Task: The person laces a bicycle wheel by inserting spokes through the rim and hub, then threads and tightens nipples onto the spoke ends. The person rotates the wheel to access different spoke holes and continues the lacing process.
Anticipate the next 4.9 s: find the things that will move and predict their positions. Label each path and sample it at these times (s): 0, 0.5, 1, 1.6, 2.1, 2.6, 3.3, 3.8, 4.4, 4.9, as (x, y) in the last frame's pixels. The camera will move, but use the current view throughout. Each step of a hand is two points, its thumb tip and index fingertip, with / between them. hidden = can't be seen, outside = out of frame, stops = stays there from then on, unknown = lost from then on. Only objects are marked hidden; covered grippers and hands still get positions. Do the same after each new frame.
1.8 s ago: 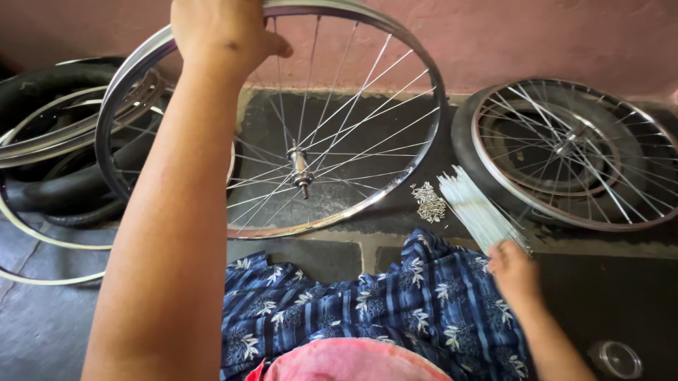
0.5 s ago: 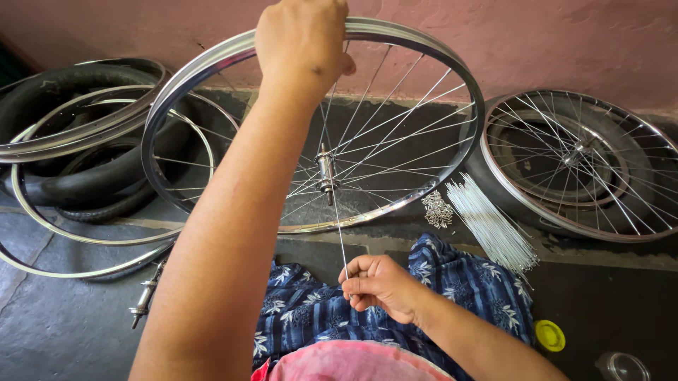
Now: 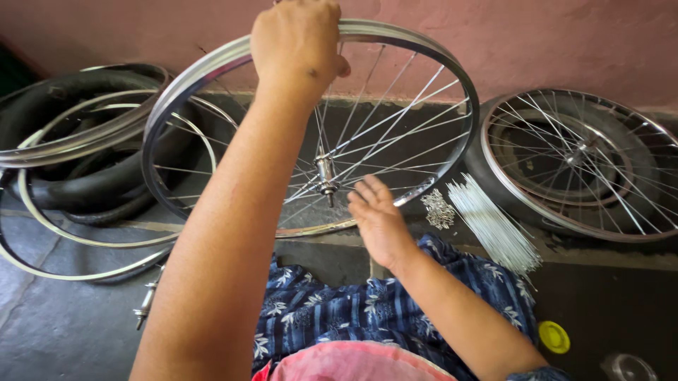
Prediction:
partly laced bicycle wheel: (323, 167) (323, 162) (333, 160) (326, 165) (330, 168) (333, 169) (328, 165) (329, 166) (329, 164) (368, 153)
metal spoke: hidden hidden hidden (456, 247) (353, 262) (345, 242) (343, 230) (333, 224) hidden hidden
left hand: (341, 70)/(325, 39) (346, 62)/(330, 23) (357, 61)/(337, 33) (338, 67)/(320, 37) (350, 65)/(338, 38) (345, 48)/(351, 38) (346, 62)/(333, 37) (344, 64)/(331, 38) (346, 63)/(331, 36) (361, 64)/(346, 24)
right hand: (358, 203)/(365, 177) (480, 241)/(487, 229) (504, 245)/(501, 243) (454, 255)/(450, 241) (359, 285)/(354, 275) (347, 255)/(344, 247) (344, 234)/(342, 217) (333, 279)/(339, 277) (428, 227)/(428, 215) (488, 239)/(486, 230)

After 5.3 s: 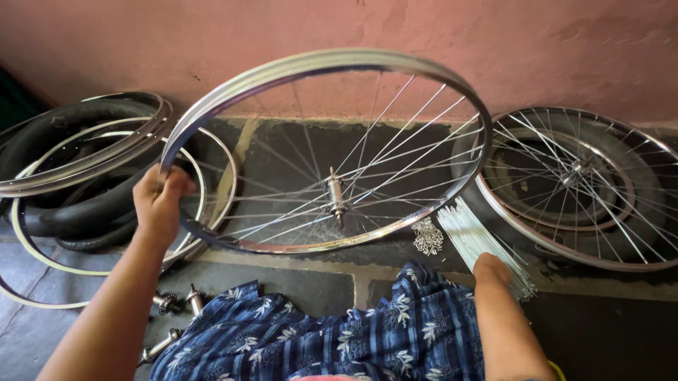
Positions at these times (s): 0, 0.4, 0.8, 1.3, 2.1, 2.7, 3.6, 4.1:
partly laced bicycle wheel: (334, 186) (309, 194) (301, 191) (306, 196) (312, 197) (310, 202) stops
metal spoke: hidden hidden hidden hidden (349, 302) (328, 268) (320, 240) (322, 227)
left hand: (184, 169)/(185, 175) (229, 88)/(199, 92) (265, 116)/(238, 69) (260, 122)/(250, 79) (291, 106)/(278, 69) (294, 113)/(284, 75) stops
right hand: (485, 257)/(484, 258) (483, 259)/(482, 261) (484, 260)/(485, 264) (488, 263)/(488, 265) (363, 346)/(360, 339) (331, 288)/(329, 286) (319, 259)/(316, 253) (324, 239)/(348, 203)

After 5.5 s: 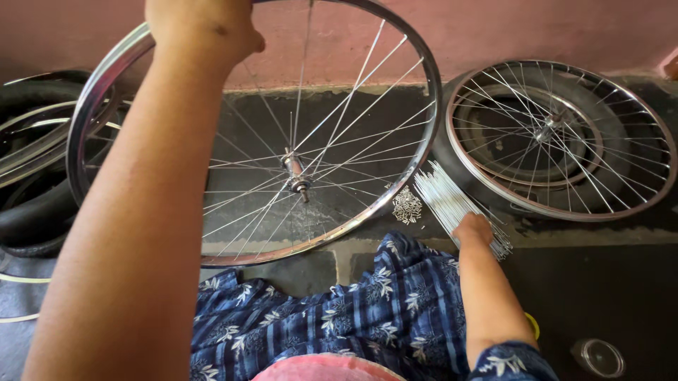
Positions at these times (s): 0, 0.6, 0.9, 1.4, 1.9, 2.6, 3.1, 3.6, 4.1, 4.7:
partly laced bicycle wheel: (291, 165) (288, 171) (280, 180) (276, 186) (277, 192) (276, 190) (277, 193) (276, 192) (279, 190) (290, 176)
metal spoke: hidden hidden hidden (332, 267) (315, 252) (303, 248) (292, 225) (277, 245) hidden hidden
left hand: (262, 47)/(241, 19) (247, 46)/(241, 17) (226, 51)/(228, 24) (209, 41)/(221, 27) (216, 51)/(230, 39) (217, 53)/(229, 39) (217, 51)/(231, 39) (214, 51)/(227, 37) (214, 46)/(228, 34) (242, 19)/(247, 13)
right hand: (452, 231)/(467, 218) (479, 215)/(477, 219) (482, 208)/(484, 204) (360, 318)/(350, 291) (318, 270)/(313, 246) (307, 273)/(304, 251) (282, 254)/(279, 223) (287, 315)/(272, 247) (311, 221)/(326, 196) (465, 246)/(481, 230)

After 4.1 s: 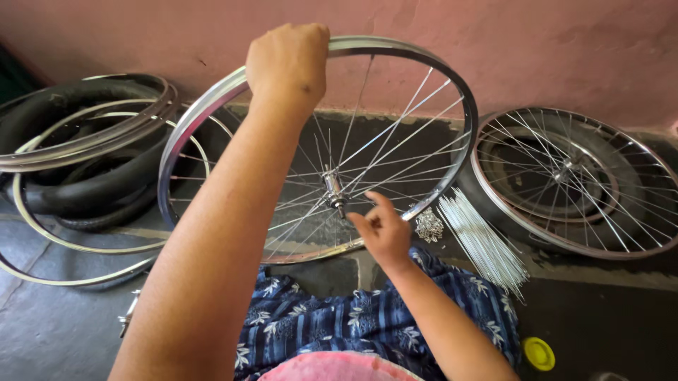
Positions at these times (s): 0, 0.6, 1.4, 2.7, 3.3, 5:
metal spoke: hidden hidden hidden (356, 280) (336, 256) hidden
left hand: (305, 58)/(316, 51) (324, 41)/(328, 37) (316, 44)/(321, 38) (313, 47)/(319, 44) (310, 49)/(315, 47) unknown
right hand: (351, 215)/(367, 195) (479, 267)/(495, 255) (504, 233)/(508, 234) (381, 342)/(377, 342) (341, 302)/(338, 302) (488, 252)/(491, 251)

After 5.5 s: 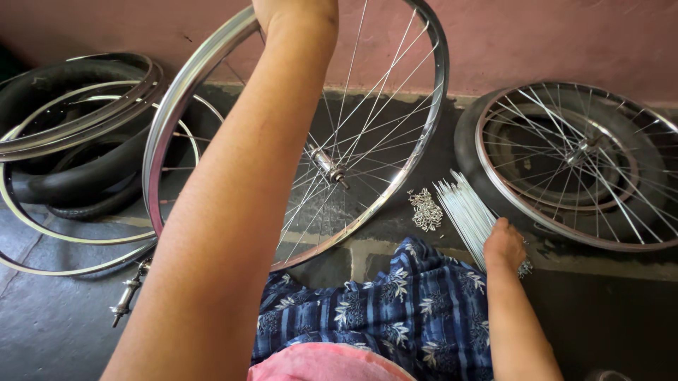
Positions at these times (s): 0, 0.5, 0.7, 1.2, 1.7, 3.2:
metal spoke: hidden (357, 260) (343, 249) (334, 226) (332, 227) (323, 225)
right hand: (494, 222)/(497, 219) (386, 303)/(378, 282) (364, 285)/(358, 267) (349, 254)/(344, 238) (347, 252)/(341, 237) (344, 280)/(326, 245)

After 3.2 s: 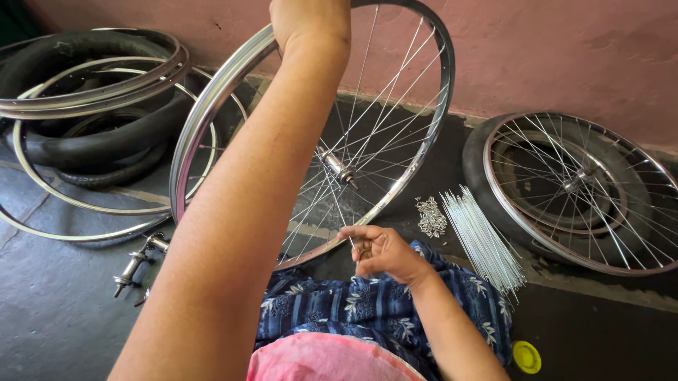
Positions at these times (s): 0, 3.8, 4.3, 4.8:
partly laced bicycle wheel: (332, 161) hidden hidden (350, 155)
metal spoke: (342, 216) (367, 207) (351, 192) (356, 204)
right hand: (358, 269)/(342, 236) (368, 236)/(370, 219) (355, 208)/(370, 196) (354, 230)/(368, 206)

